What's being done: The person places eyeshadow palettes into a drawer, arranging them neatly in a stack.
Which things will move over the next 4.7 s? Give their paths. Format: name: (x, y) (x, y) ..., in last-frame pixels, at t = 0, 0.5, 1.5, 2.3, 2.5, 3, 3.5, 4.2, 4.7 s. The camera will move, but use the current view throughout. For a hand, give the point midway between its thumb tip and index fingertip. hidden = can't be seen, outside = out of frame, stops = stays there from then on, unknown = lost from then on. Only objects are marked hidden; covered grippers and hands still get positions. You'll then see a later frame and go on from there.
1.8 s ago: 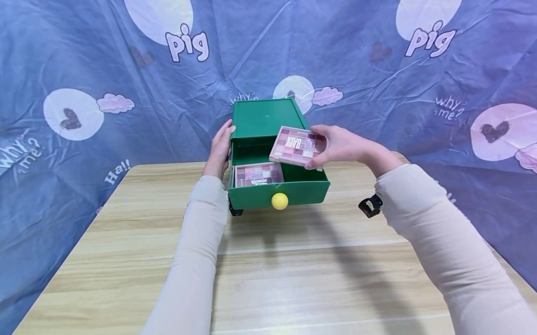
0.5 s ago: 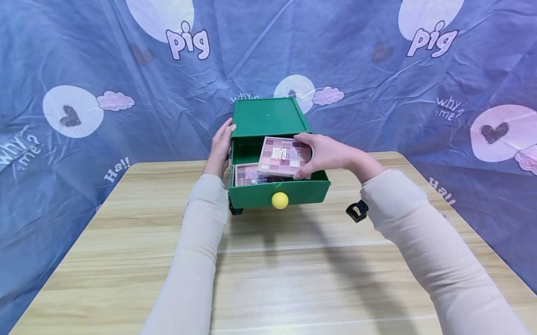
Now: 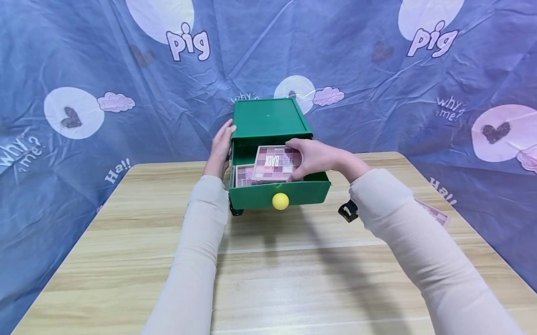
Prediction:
pink eyeshadow palette with BACK lettering: (277, 165) (271, 168) (261, 172) stops
right hand: (292, 161) (286, 166) (273, 170) (268, 174) (269, 171) (268, 157) (287, 140) (334, 138) (356, 149)

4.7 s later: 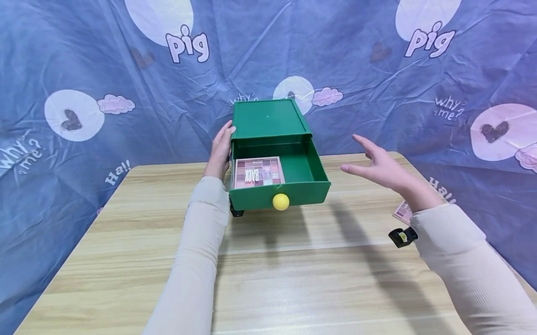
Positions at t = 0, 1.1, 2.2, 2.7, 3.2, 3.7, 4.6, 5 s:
pink eyeshadow palette with white lettering: (405, 213) (405, 213) (420, 218) (420, 218) (418, 219) (415, 221) (398, 203) (389, 190)
right hand: (355, 150) (412, 182) (428, 213) (429, 224) (431, 226) (428, 228) (411, 209) (403, 192)

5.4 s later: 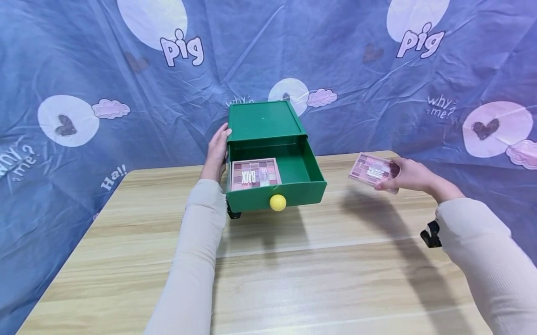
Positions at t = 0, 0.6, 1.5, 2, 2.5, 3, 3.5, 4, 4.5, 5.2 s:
pink eyeshadow palette with white lettering: (374, 173) (370, 157) (348, 138) (328, 137) (303, 137) (282, 148) (269, 159) (259, 167) (255, 171) (257, 175)
right hand: (390, 177) (385, 162) (364, 138) (344, 135) (316, 140) (295, 146) (280, 157) (271, 163) (267, 167) (269, 170)

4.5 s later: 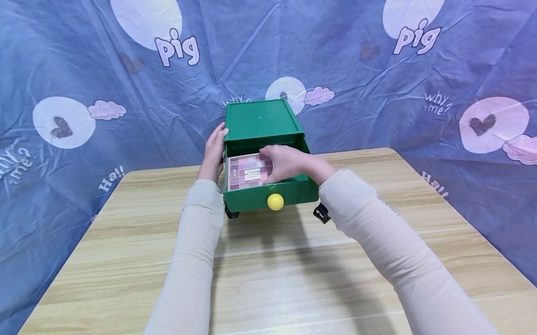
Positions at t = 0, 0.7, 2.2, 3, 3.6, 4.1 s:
right hand: (264, 167) (266, 170) (286, 209) (277, 218) (279, 205) (278, 194)

